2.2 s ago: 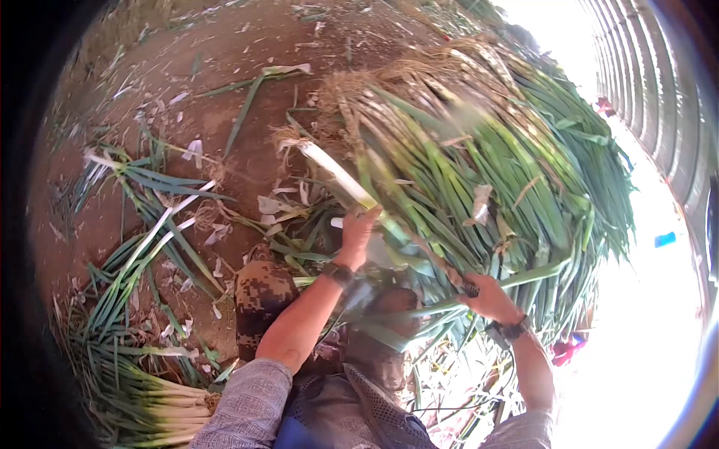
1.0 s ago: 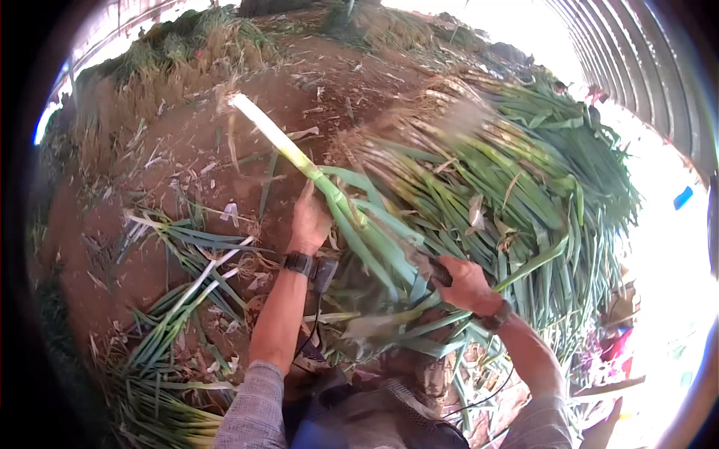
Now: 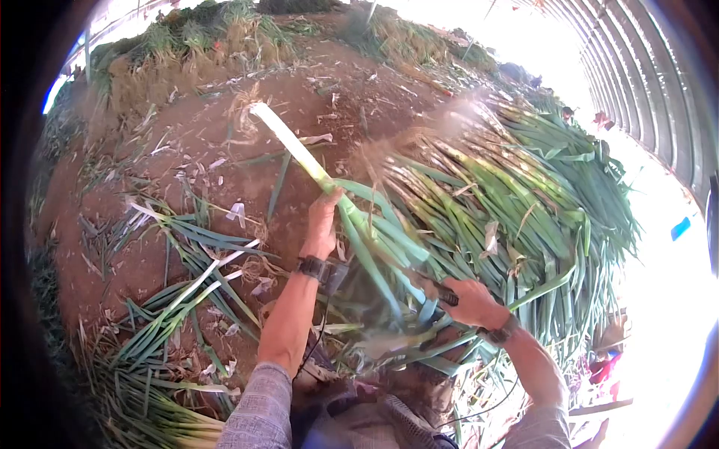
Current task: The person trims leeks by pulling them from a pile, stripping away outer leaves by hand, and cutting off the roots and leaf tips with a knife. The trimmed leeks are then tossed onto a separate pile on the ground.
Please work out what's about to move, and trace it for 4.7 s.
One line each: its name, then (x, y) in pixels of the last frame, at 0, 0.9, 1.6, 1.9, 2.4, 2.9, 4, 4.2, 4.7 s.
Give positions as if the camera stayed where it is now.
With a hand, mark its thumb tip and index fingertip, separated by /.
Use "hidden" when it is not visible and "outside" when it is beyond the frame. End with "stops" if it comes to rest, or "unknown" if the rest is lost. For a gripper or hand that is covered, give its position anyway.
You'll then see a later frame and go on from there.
knife with black handle: (427, 285) (437, 291) (416, 255) (409, 236) (410, 241) (384, 199) (379, 218) (398, 245) (447, 312)
thick leek with white stalk: (333, 190) (340, 193) (354, 194) (354, 193) (348, 197) (357, 217) (333, 242) (318, 239) (160, 172)
left hand: (340, 184)/(346, 185) (345, 191)/(352, 187) (349, 188)/(366, 192) (351, 192)/(365, 193) (342, 191)/(351, 191) (367, 219)/(365, 210) (296, 206)/(338, 234) (281, 203)/(317, 220) (134, 136)/(156, 142)
right hand: (442, 298)/(446, 284) (458, 306)/(456, 297) (432, 278)/(434, 261) (424, 259)/(425, 241) (426, 263)/(427, 243) (405, 232)/(410, 207) (410, 250)/(409, 230) (423, 265)/(422, 249) (465, 338)/(467, 330)

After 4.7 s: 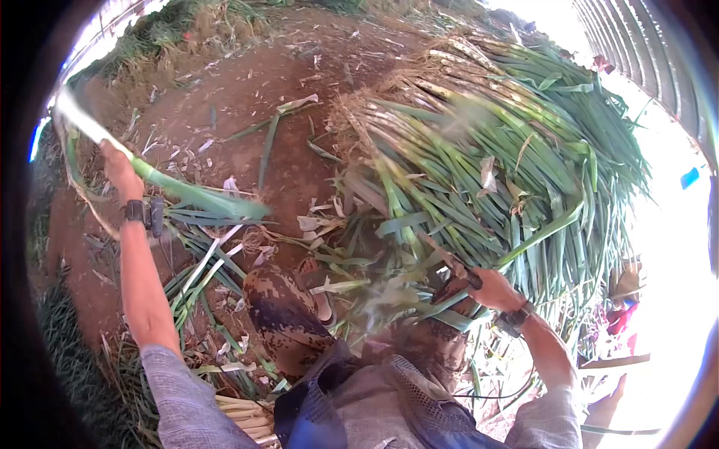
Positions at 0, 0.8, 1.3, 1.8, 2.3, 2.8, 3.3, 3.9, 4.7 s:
knife with black handle: (447, 258) (427, 223) (444, 225) (430, 215) (421, 216) (395, 184) (407, 202) (411, 222) (408, 221)
thick leek with white stalk: (139, 166) (204, 231) stops
leek with long roots: (388, 182) (388, 182) (388, 182) (407, 201) (406, 223) (398, 211) (391, 216) (401, 237) (351, 166)
left hand: (106, 140)/(128, 139) (305, 182)/(304, 185) (380, 196)/(379, 199) (406, 207)/(406, 208) (408, 226)/(411, 233) (407, 233)/(410, 239) (410, 235)/(411, 235) (411, 266)/(420, 256) (358, 166)/(362, 171)
right hand: (469, 286)/(471, 277) (442, 245)/(448, 235) (452, 248)/(457, 237) (441, 235)/(448, 222) (434, 233)/(440, 221) (401, 197)/(406, 186) (424, 215)/(426, 206) (431, 231)/(430, 213) (425, 243)/(429, 228)

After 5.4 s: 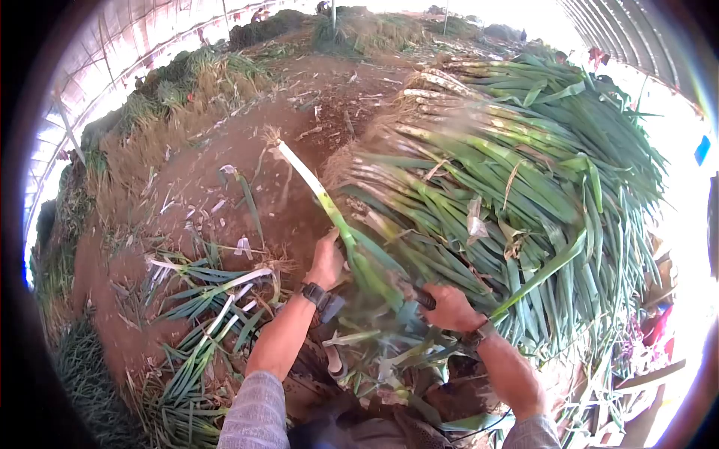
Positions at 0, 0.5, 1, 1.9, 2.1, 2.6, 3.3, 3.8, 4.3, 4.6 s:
knife with black handle: (404, 287) (405, 284) (396, 273) (380, 246) (365, 243) (331, 252) (418, 263) (439, 279) (402, 234) (388, 224)
leek with long roots: (340, 223) (339, 220) (351, 233) (355, 253) (346, 258) (326, 252) (224, 236) (184, 224) (219, 286) (219, 286)
left hand: (338, 223)/(351, 228) (336, 221)/(353, 223) (338, 222)/(353, 221) (322, 233)/(348, 252) (304, 232)/(334, 256) (267, 233)/(296, 266) (164, 226)/(196, 226) (178, 219)/(175, 223) (375, 229)/(375, 234) (385, 225)/(382, 228)
right hand: (424, 305)/(423, 286) (422, 303)/(425, 286) (414, 296)/(417, 281) (402, 277)/(407, 257) (389, 274)/(393, 251) (363, 270)/(363, 246) (442, 290)/(445, 276) (458, 304)/(464, 291) (419, 248)/(424, 241) (402, 236)/(407, 228)

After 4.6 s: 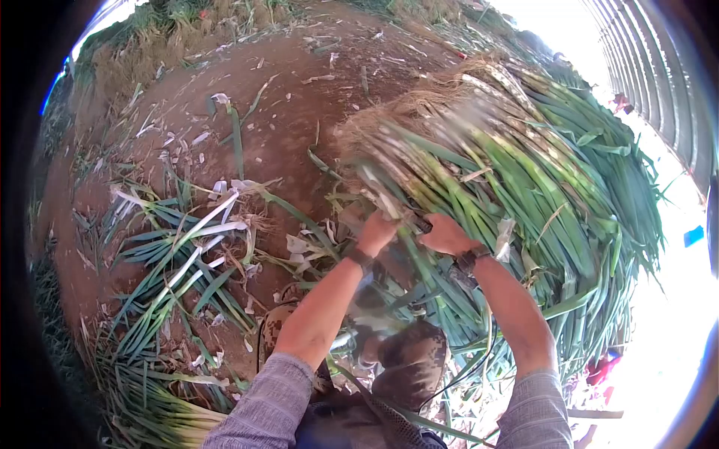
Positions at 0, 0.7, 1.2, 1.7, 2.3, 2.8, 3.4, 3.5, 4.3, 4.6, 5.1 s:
knife with black handle: (407, 216) (448, 287) (443, 293) (427, 279) (441, 319) (449, 323) (486, 348) (486, 346) (462, 314) (458, 283) (473, 273)
slender leek: (406, 235) (420, 302) (417, 305) (411, 305) (369, 219) (127, 175) (201, 197) stops
left hand: (400, 214)/(394, 214) (424, 303)/(424, 305) (418, 297)/(420, 304) (418, 304)/(419, 307) (366, 211)/(371, 213) (144, 115)/(144, 112) (270, 297)/(278, 283) (287, 332)/(293, 315) (375, 320)/(377, 313) (420, 271)/(425, 273) (418, 244)/(414, 228)
right hand: (421, 234)/(425, 225) (460, 305)/(468, 295) (454, 309)/(462, 299) (443, 296)/(448, 288) (460, 340)/(465, 326) (464, 354)/(469, 344) (488, 378)/(497, 366) (487, 377)/(496, 364) (471, 338)/(479, 328) (469, 307)/(475, 296) (486, 297)/(493, 289)

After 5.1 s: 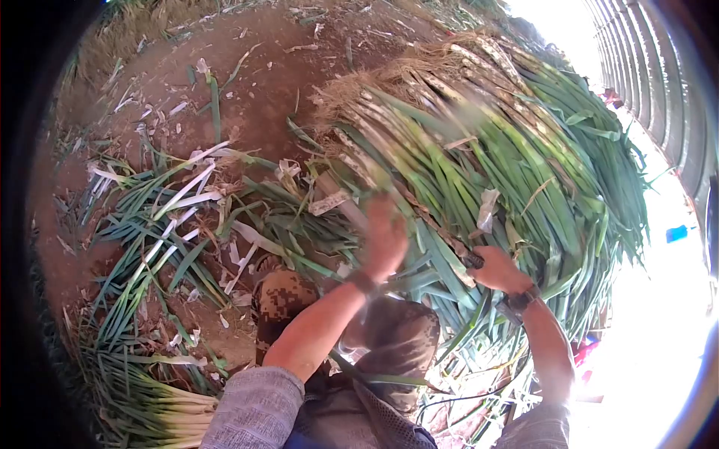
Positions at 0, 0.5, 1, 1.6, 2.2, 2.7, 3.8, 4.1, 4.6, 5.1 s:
knife with black handle: (455, 244) (459, 255) (448, 253) (444, 289) (389, 228) (403, 232) (427, 340) (418, 332) (422, 328) (433, 328)
leek with long green leaves: (390, 205) (396, 211) (398, 214) (394, 248) (389, 242) (400, 244) (381, 269) (379, 263) (372, 247) (370, 285)
left hand: (398, 211)/(395, 193) (400, 201)/(389, 198) (397, 202)/(390, 196) (391, 243)/(385, 234) (389, 243)/(391, 239) (402, 250)/(409, 245) (380, 256)/(389, 263) (376, 263)/(382, 271) (382, 245)/(378, 241) (379, 203)/(390, 196)
right hand: (468, 269)/(476, 261) (475, 283)/(479, 275) (465, 281)/(465, 271) (454, 307)/(457, 296) (407, 243)/(408, 230) (413, 246)/(425, 236) (436, 366)/(443, 353) (428, 356)/(435, 344) (435, 357)/(443, 343) (442, 357)/(450, 340)

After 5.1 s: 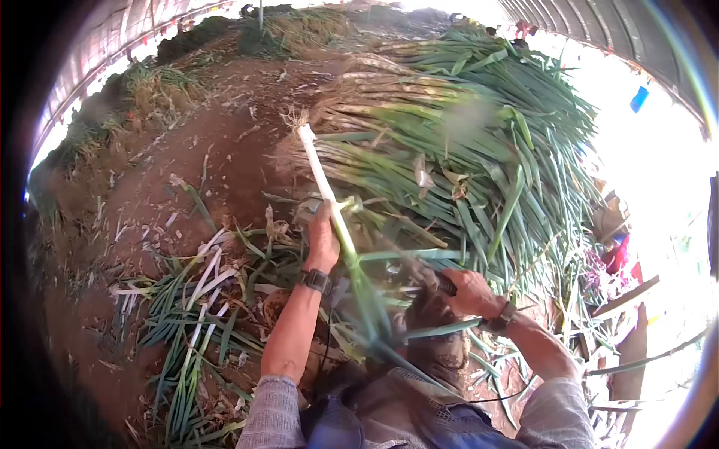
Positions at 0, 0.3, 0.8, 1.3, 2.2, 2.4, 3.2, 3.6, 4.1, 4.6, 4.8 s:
knife with black handle: (420, 271) (374, 235) (364, 236) (366, 209) (375, 231) (399, 231) (412, 246) (419, 236) (418, 237) (397, 253) (388, 254)
leek with long green leaves: (349, 254) (309, 209) (319, 191) (351, 208) (306, 202) (189, 221) (232, 255) stops
leek with dirt-streaked stalk: hidden hidden hidden hidden (365, 217) (365, 217) (365, 217) (364, 214) (371, 224) (365, 246) (365, 245)
left hand: (330, 198)/(338, 193) (297, 191)/(300, 183) (303, 192)/(301, 186) (304, 190)/(323, 203) (245, 175)/(263, 178) (164, 173)/(170, 181) (359, 223)/(363, 221) (367, 212)/(366, 219) (361, 216)/(359, 217) (323, 251)/(321, 254) (339, 247)/(337, 251)
right hand: (441, 290)/(441, 274) (398, 249)/(398, 235) (384, 251)/(382, 234) (386, 235)/(387, 221) (402, 247)/(395, 235) (415, 246)/(412, 234) (427, 258)/(429, 249) (430, 249)/(429, 243) (431, 250)/(428, 240) (414, 264)/(410, 252) (402, 262)/(400, 251)

